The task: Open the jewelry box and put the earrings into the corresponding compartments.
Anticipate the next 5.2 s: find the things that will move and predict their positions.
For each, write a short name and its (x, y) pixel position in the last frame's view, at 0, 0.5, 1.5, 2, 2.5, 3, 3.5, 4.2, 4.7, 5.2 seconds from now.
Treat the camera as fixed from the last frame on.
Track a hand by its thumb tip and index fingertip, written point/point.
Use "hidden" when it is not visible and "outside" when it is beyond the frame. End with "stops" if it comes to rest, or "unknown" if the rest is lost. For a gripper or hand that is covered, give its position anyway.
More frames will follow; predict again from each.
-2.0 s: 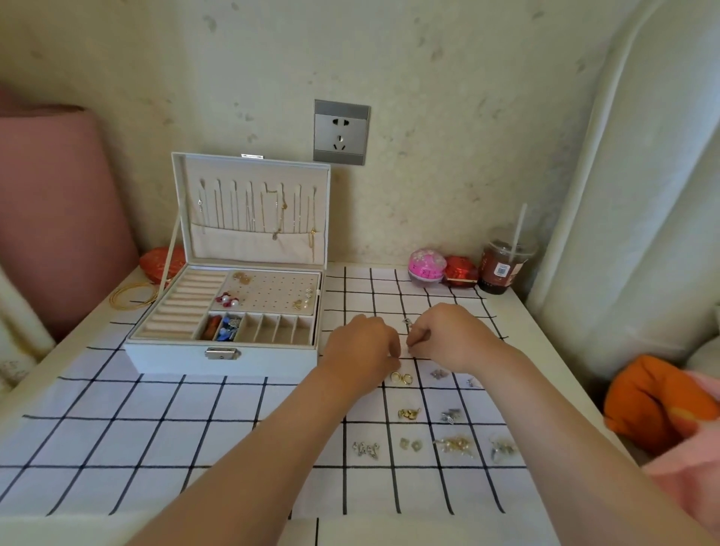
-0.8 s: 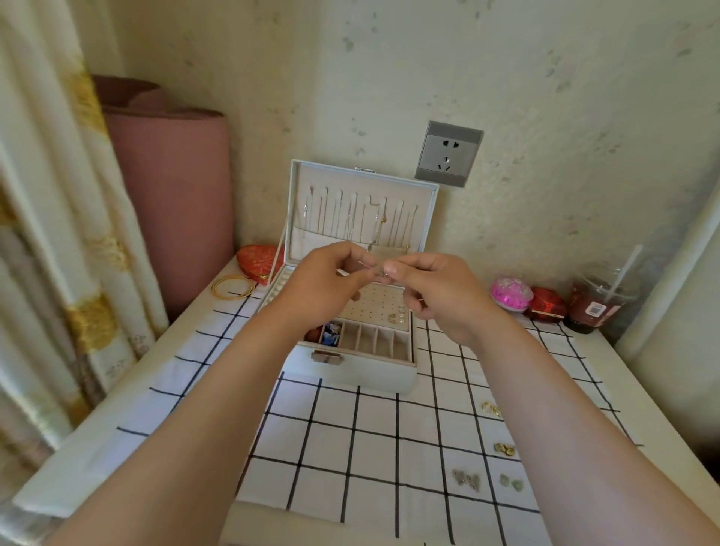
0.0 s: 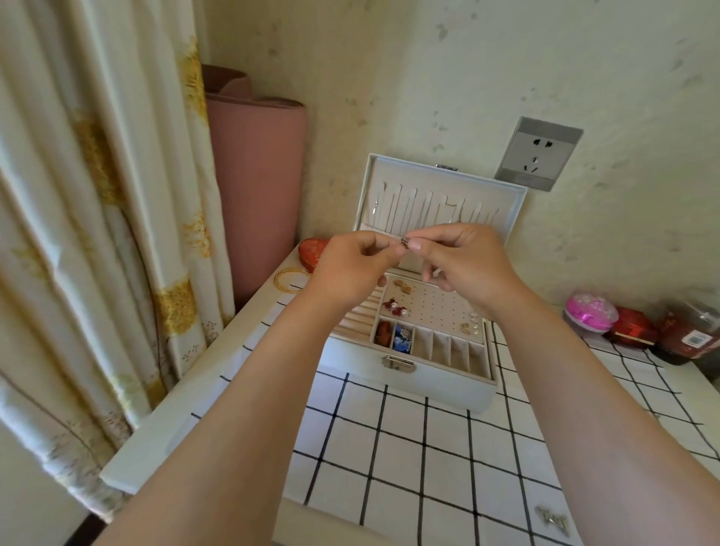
small silver stud earring: hidden hidden (394, 253) (398, 253) (400, 287) (400, 290) hidden hidden hidden hidden
gold hoop earring: (570, 438) (570, 438) (570, 438) (570, 438) (570, 438) (570, 438) (570, 438) (570, 437) (525, 391) (479, 344)
gold hoop earring: (579, 443) (579, 443) (579, 443) (579, 443) (579, 443) (579, 443) (579, 443) (575, 439) (528, 390) (480, 342)
left hand: (402, 245)/(404, 251) (387, 256)/(384, 260) (388, 246)/(389, 253) (394, 248)/(401, 255) (394, 301)/(394, 281) (406, 304)/(404, 278) (553, 354)/(549, 340) (585, 435)/(582, 427) (508, 343)/(512, 342) (486, 336)/(489, 334)
right hand: (411, 242)/(405, 236) (396, 283)/(392, 282) (398, 261)/(393, 247) (402, 257)/(400, 244) (406, 293)/(400, 290) (421, 298)/(403, 290) (565, 369)/(551, 359) (586, 447)/(581, 438) (518, 362)/(527, 361) (486, 345)/(476, 347)

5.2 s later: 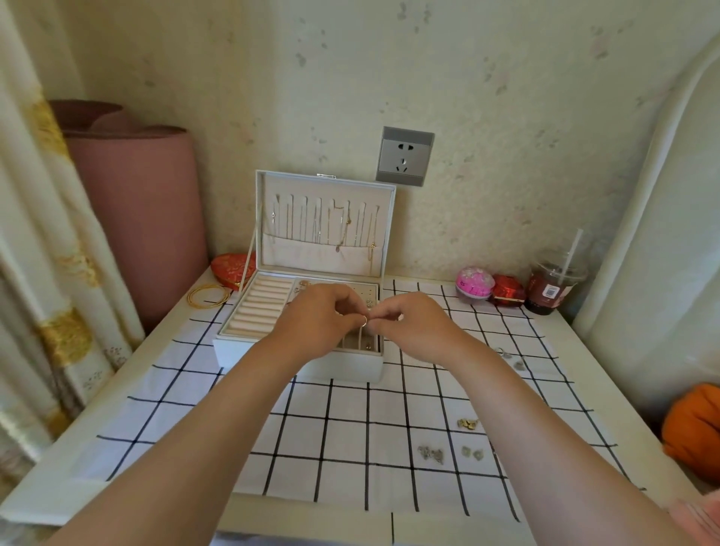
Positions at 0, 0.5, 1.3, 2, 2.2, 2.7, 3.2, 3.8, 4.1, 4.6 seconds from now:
gold hoop earring: (364, 323) (363, 333) (365, 338) stops
gold hoop earring: (368, 322) (368, 335) (368, 340) stops
gold stud earring: (462, 423) (462, 423) (462, 423) (467, 425) (458, 405) (434, 355) hidden hidden hidden hidden
gold stud earring: (471, 426) (471, 426) (471, 426) (472, 426) (461, 408) (434, 364) (389, 336) (339, 304) (316, 290) (310, 301)
left hand: (367, 315)/(368, 313) (366, 339)/(365, 332) (388, 342)/(389, 326) (467, 423)/(468, 419) (449, 408)/(455, 413) (433, 352)/(441, 356) (385, 302)/(386, 297) (320, 283)/(316, 276) (280, 273)/(280, 271) (278, 267)/(279, 265)
right hand: (370, 323)/(363, 327) (368, 331)/(365, 333) (412, 337)/(394, 344) (474, 435)/(471, 420) (469, 431)/(464, 421) (439, 367)/(433, 371) (388, 301)/(387, 297) (325, 281)/(319, 269) (314, 292)/(313, 290) (312, 301)/(308, 305)

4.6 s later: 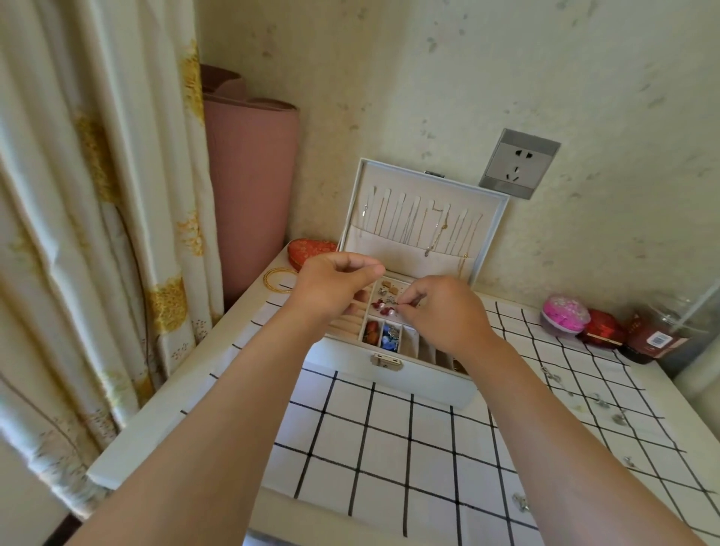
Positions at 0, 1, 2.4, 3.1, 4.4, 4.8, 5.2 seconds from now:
silver bow earring: (520, 501) (520, 501) (520, 501) (512, 485) hidden hidden hidden
silver bow earring: (536, 510) (536, 510) (536, 510) (528, 487) (439, 288) (397, 269) (405, 290)
left hand: (382, 266)/(382, 264) (394, 298)/(406, 291) (560, 428)/(531, 421) (524, 496)/(522, 489) (417, 286)/(414, 284) (397, 269)/(394, 272) (395, 269)/(388, 272)
right hand: (401, 306)/(396, 310) (415, 313)/(412, 313) (530, 441)/(522, 440) (539, 497)/(542, 487) (438, 293)/(434, 279) (398, 273)/(396, 265) (405, 291)/(403, 295)

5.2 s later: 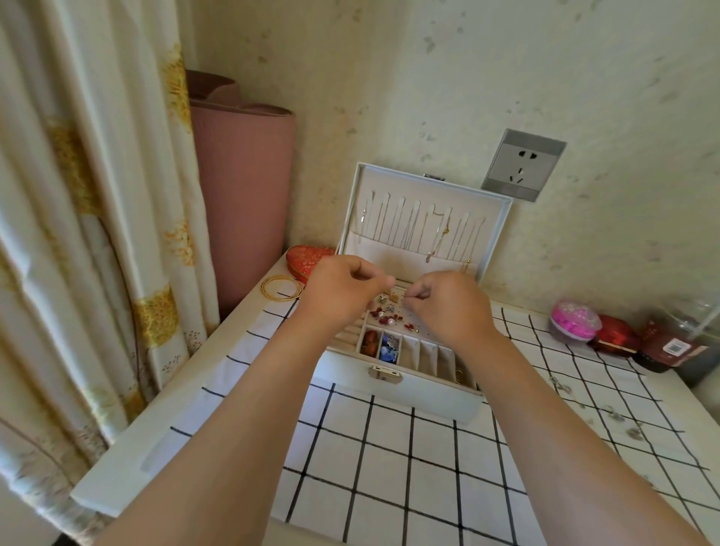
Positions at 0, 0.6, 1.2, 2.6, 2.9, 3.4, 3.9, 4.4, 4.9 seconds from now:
silver hoop earring: (572, 389) (572, 389) (572, 389) (572, 389) (572, 389) (559, 398) (546, 406) (517, 386) (484, 363)
silver hoop earring: (583, 395) (583, 395) (583, 395) (583, 395) (583, 395) (570, 402) (557, 409) (520, 397) (482, 385)
left hand: (393, 277)/(386, 280) (394, 269)/(387, 273) (398, 263)/(406, 268) (473, 318)/(474, 292) (560, 371)/(560, 360) (544, 404)/(548, 378) (546, 398)/(543, 398) (537, 350)/(540, 356) (461, 316)/(461, 317)
right hand: (406, 299)/(404, 303) (404, 291)/(397, 300) (406, 273)/(404, 263) (519, 315)/(499, 315) (592, 378)/(564, 357) (556, 403)/(542, 397) (561, 413)/(547, 397) (545, 369)/(540, 373) (462, 335)/(462, 337)

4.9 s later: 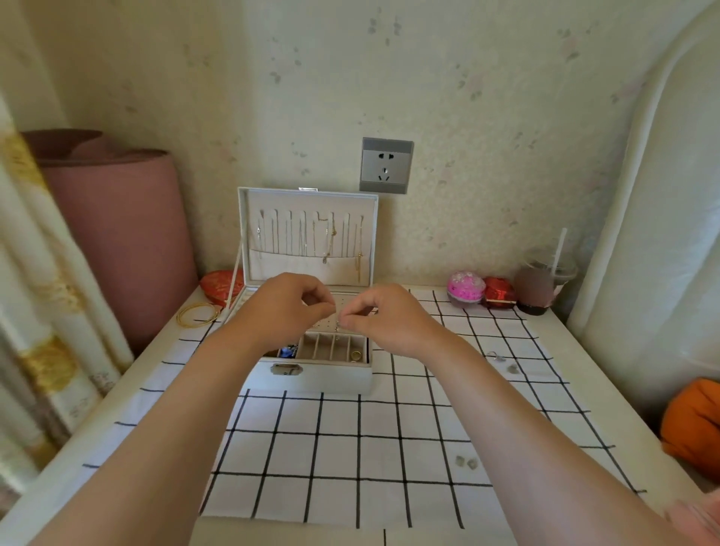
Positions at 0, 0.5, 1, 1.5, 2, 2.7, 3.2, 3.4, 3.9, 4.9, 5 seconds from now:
silver hoop earring: (373, 340) (334, 326) (338, 354) stops
silver hoop earring: (378, 359) (339, 356) stops
silver crystal stud earring: (482, 394) (482, 394) (482, 394) (482, 394) (482, 394) (463, 371) hidden hidden hidden hidden hidden
silver crystal stud earring: (490, 394) (490, 394) (490, 394) (490, 394) (490, 394) (467, 372) (410, 306) (382, 296) (361, 294) (326, 292) (322, 298)
left hand: (336, 304)/(336, 305) (337, 322)/(337, 326) (327, 324)/(333, 319) (390, 332)/(394, 318) (477, 385)/(477, 375) (463, 369)/(464, 368) (410, 307)/(410, 314) (379, 293)/(380, 296) (332, 290)/(345, 285) (302, 280)/(299, 282) (302, 281)/(299, 283)
right hand: (340, 320)/(337, 322) (334, 331)/(327, 323) (338, 343)/(338, 345) (409, 327)/(401, 326) (490, 383)/(472, 378) (466, 375)/(464, 372) (416, 314)/(400, 314) (386, 296)/(375, 288) (341, 287)/(335, 282) (326, 295)/(324, 295) (322, 297)/(320, 298)

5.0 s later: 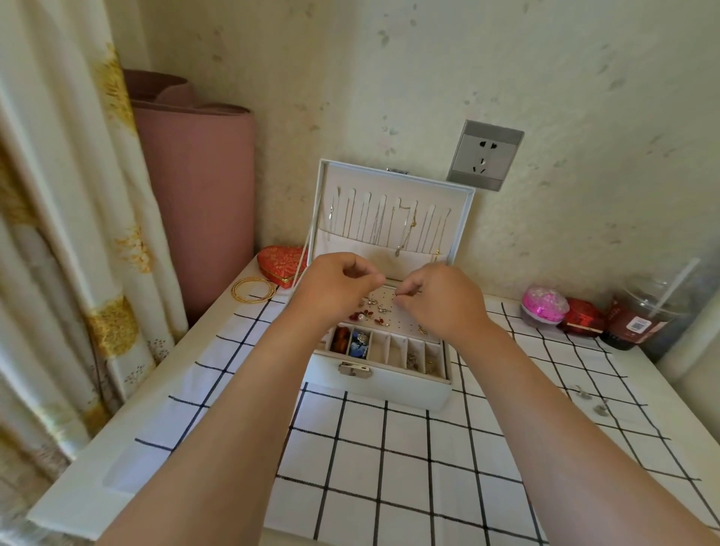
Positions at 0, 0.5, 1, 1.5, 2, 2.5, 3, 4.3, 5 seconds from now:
silver crystal stud earring: hidden hidden (395, 263) (395, 285) (396, 305) (396, 308) hidden (405, 313) (405, 313)
silver crystal stud earring: (394, 295) (386, 307) hidden hidden hidden hidden hidden (395, 311) (395, 311)
left hand: (383, 274)/(379, 275) (383, 273)/(380, 276) (392, 258)/(393, 263) (382, 293)/(389, 283) (388, 311)/(396, 291) (389, 314)/(400, 294) (486, 323)/(490, 300) (525, 394)/(539, 389) (537, 411)/(535, 400)
right hand: (396, 294)/(393, 295) (392, 301)/(391, 313) (391, 274)/(393, 259) (403, 300)/(402, 288) (401, 308)/(396, 306) (409, 312)/(392, 313) (518, 334)/(500, 327) (567, 393)/(542, 392) (540, 407)/(538, 401)

